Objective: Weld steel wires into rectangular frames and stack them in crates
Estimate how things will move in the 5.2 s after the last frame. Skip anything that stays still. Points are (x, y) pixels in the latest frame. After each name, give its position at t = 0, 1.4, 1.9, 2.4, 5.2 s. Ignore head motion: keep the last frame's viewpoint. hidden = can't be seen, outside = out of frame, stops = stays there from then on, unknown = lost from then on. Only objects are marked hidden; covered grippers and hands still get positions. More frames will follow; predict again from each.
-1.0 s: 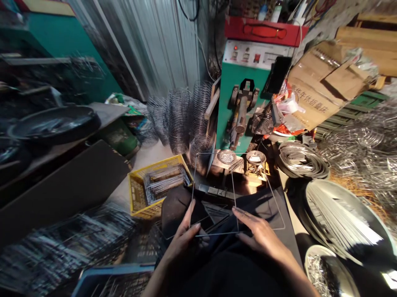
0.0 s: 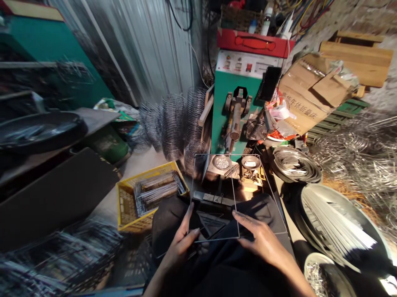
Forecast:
rectangular steel wire frame: (228, 198) (235, 195) (230, 189) (226, 183) (234, 175)

